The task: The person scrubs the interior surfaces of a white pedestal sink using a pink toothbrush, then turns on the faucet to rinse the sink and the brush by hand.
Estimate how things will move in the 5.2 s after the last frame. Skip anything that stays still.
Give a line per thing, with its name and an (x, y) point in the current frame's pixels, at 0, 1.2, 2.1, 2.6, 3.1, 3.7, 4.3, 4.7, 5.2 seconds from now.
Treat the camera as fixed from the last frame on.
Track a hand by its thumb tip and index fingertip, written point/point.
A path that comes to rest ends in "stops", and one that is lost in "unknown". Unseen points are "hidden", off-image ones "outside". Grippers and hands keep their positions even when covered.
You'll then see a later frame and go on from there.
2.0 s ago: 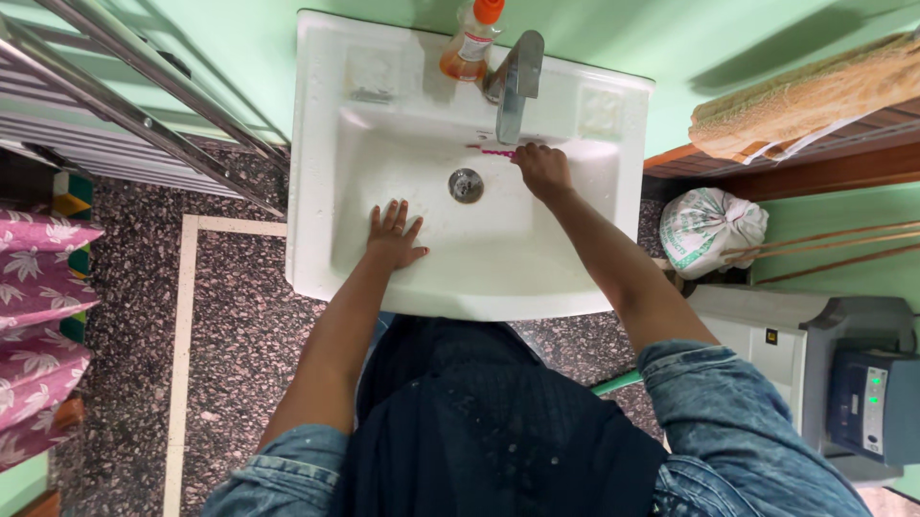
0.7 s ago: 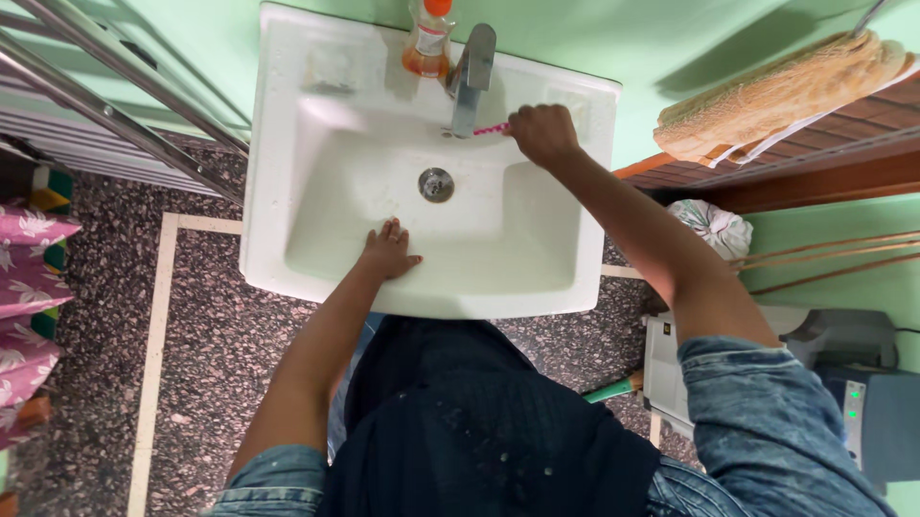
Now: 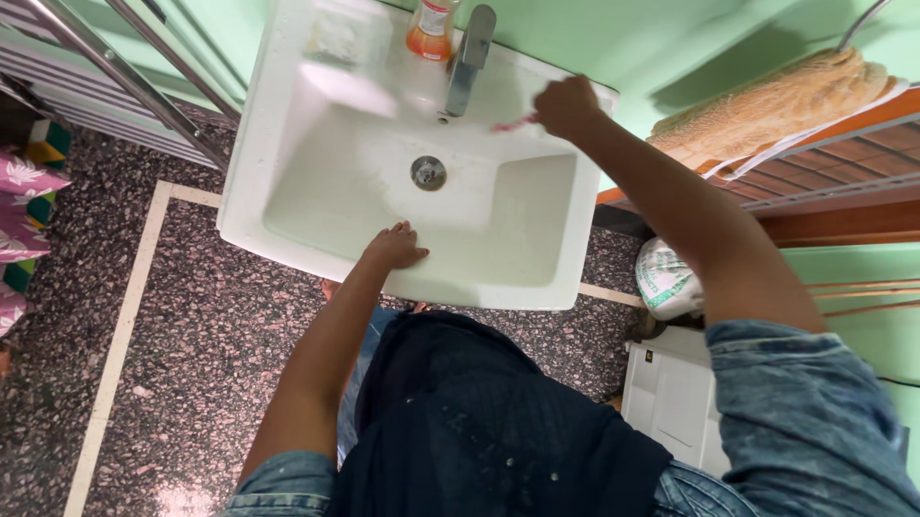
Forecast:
pink toothbrush: (517, 124) (506, 135) (512, 146) (523, 162) (475, 180) (454, 128) (502, 138) (522, 132) (497, 159)
left hand: (427, 251)/(413, 232) (425, 250)/(421, 227) (422, 248)/(420, 225) (421, 248)/(419, 225) (415, 246)/(413, 221) (353, 137)/(373, 118) (349, 97)/(374, 101) (342, 101)/(368, 105) (347, 106)/(369, 104)
right hand: (539, 124)/(553, 116) (520, 141)/(535, 143) (523, 152)/(542, 156) (531, 169)/(548, 173) (477, 199)/(473, 198) (445, 123)/(435, 124) (482, 138)/(466, 131) (502, 137)/(483, 130) (481, 160)/(465, 164)

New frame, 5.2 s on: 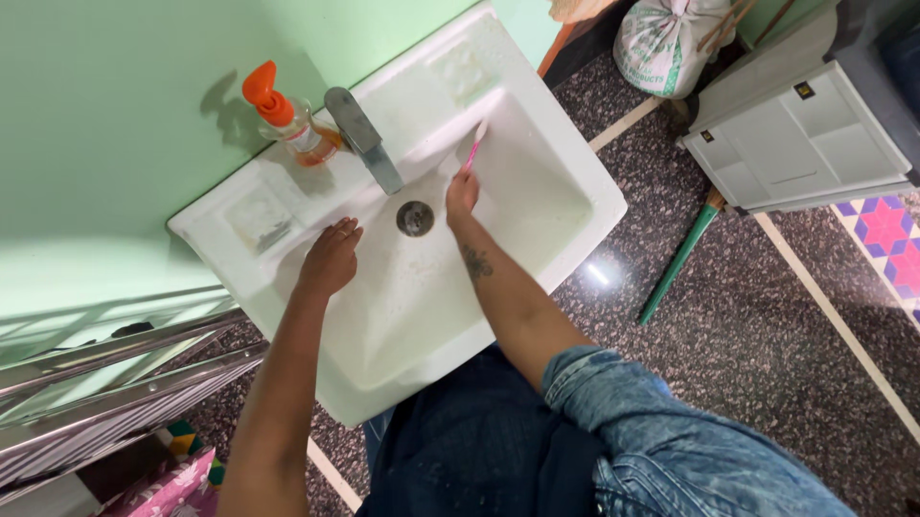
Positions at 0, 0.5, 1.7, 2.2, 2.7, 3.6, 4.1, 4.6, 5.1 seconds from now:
pink toothbrush: (473, 151) (492, 147) (472, 162) (490, 154) (471, 165) (499, 178) (530, 214) (513, 170) (510, 141)
left hand: (348, 247)/(356, 228) (352, 250)/(361, 229) (386, 289)/(387, 247) (388, 262)/(389, 246) (390, 259)/(389, 244) (396, 259)/(393, 243) (404, 267)/(397, 246) (510, 276)/(483, 254) (564, 245)/(543, 232)
right hand: (464, 166)/(456, 181) (489, 163)/(486, 178) (474, 165)/(474, 178) (497, 161)/(501, 167) (475, 170)/(477, 182) (522, 183)/(518, 176) (544, 215)/(540, 207) (529, 169)/(525, 171) (526, 144)/(533, 134)

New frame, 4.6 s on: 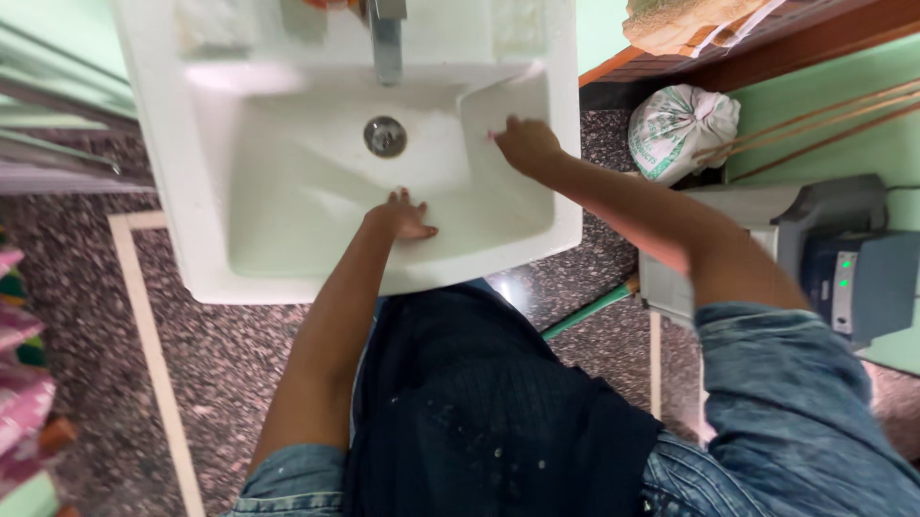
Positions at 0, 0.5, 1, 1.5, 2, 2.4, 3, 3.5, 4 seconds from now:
pink toothbrush: (493, 136) (506, 107) (533, 88) (554, 135) (563, 143) (540, 218) (534, 213) (533, 194) (483, 225)
left hand: (434, 234)/(421, 201) (497, 230)/(486, 211) unknown
right hand: (507, 144)/(502, 145) (518, 119)/(528, 115) (555, 102)/(537, 102) (571, 145)/(569, 141) (590, 149)/(578, 145) (571, 231)/(552, 219) (544, 214)/(540, 210) (540, 204)/(533, 204) (492, 224)/(487, 223)

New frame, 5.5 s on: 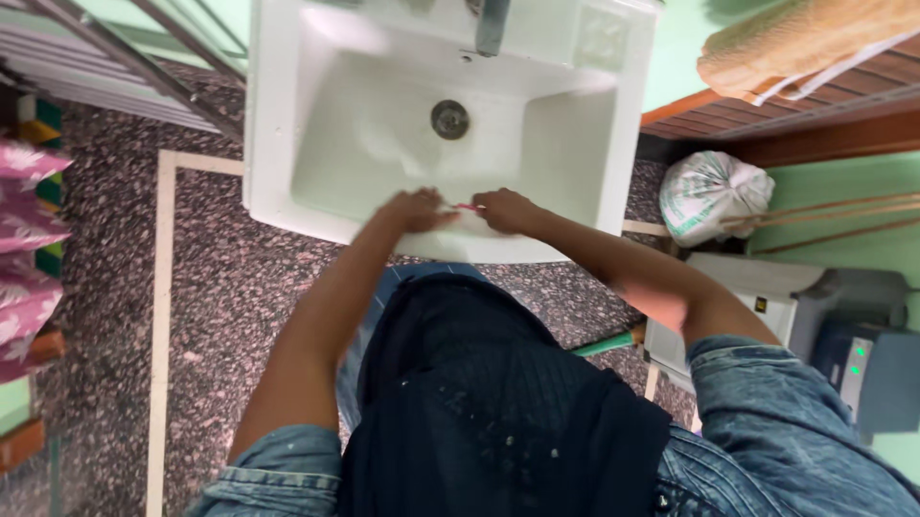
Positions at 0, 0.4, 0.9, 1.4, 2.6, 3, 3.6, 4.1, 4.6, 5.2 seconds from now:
pink toothbrush: (466, 207) (390, 147) (335, 78) (344, 66) (358, 101) (428, 59) (397, 37) (399, 56) (423, 80) (467, 111)
left hand: (457, 217)/(442, 197) (313, 159)/(315, 122) (287, 44)/(289, 46) (286, 6)/(312, 4) outside stops
right hand: (479, 213)/(474, 208) (407, 162)/(408, 161) (333, 89)/(321, 102) (347, 61)/(336, 59) (375, 112)/(372, 111) (456, 74)/(458, 70) (435, 59)/(436, 51) (417, 66)/(423, 68) (442, 95)/(448, 100) (480, 133)/(483, 133)

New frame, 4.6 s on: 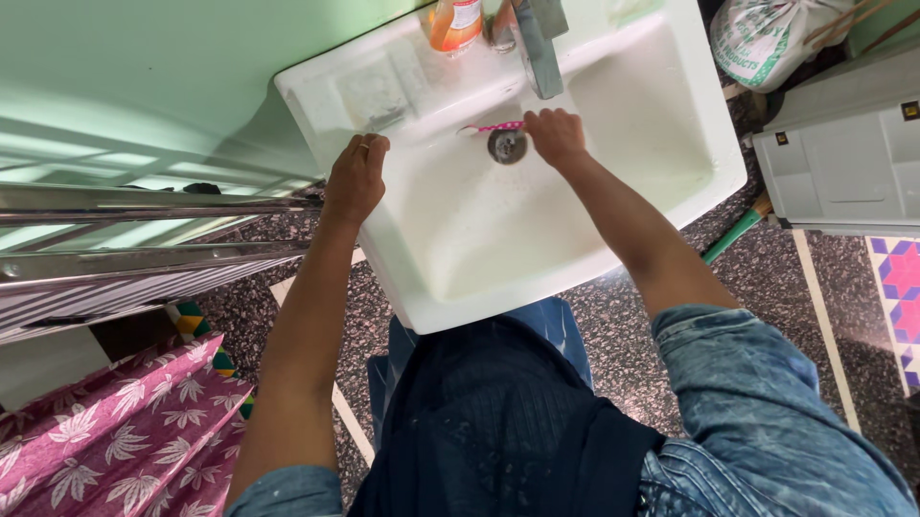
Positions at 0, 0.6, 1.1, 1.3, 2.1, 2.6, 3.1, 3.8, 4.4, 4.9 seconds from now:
pink toothbrush: (497, 126) (546, 121) (450, 172) (430, 207) (428, 179) (435, 180) (436, 198) (498, 150) (423, 204) (418, 219)
left hand: (374, 157)/(384, 145) (372, 155)/(382, 143) (371, 152)/(381, 141) (371, 152)/(381, 140) (374, 149)/(383, 140) (372, 149)/(381, 138) (373, 150)/(382, 139) (373, 151)/(383, 142) (370, 152)/(379, 142) (369, 152)/(366, 121)
right hand: (523, 128)/(530, 128) (572, 134)/(573, 131) (471, 194)/(481, 201) (446, 216)/(473, 236) (444, 198)/(456, 216) (443, 204)/(453, 214) (461, 226)/(462, 228) (518, 178)/(515, 170) (434, 232)/(438, 220) (430, 247)/(436, 236)

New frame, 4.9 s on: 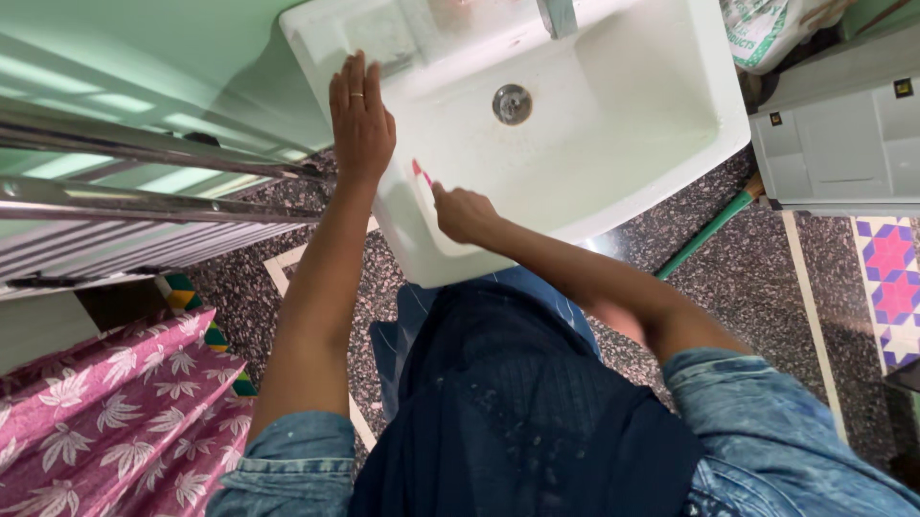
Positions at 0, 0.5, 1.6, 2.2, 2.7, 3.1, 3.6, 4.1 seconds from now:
pink toothbrush: (425, 177) (452, 193) (509, 228) (617, 185) (583, 185) (437, 203) (401, 135) (381, 104)
left hand: (377, 101)/(375, 64) (376, 118)/(354, 67) (370, 104)/(357, 65) (449, 215)/(434, 188) (479, 247)/(464, 226) (389, 135)/(385, 100) (353, 98)/(332, 54) (367, 85)/(302, 29)
right hand: (438, 206)/(443, 195) (467, 220)/(470, 220) (530, 248)/(494, 227) (633, 200)/(620, 187) (600, 188)/(584, 188) (457, 235)/(444, 219) (407, 155)/(404, 155) (401, 122)/(403, 126)

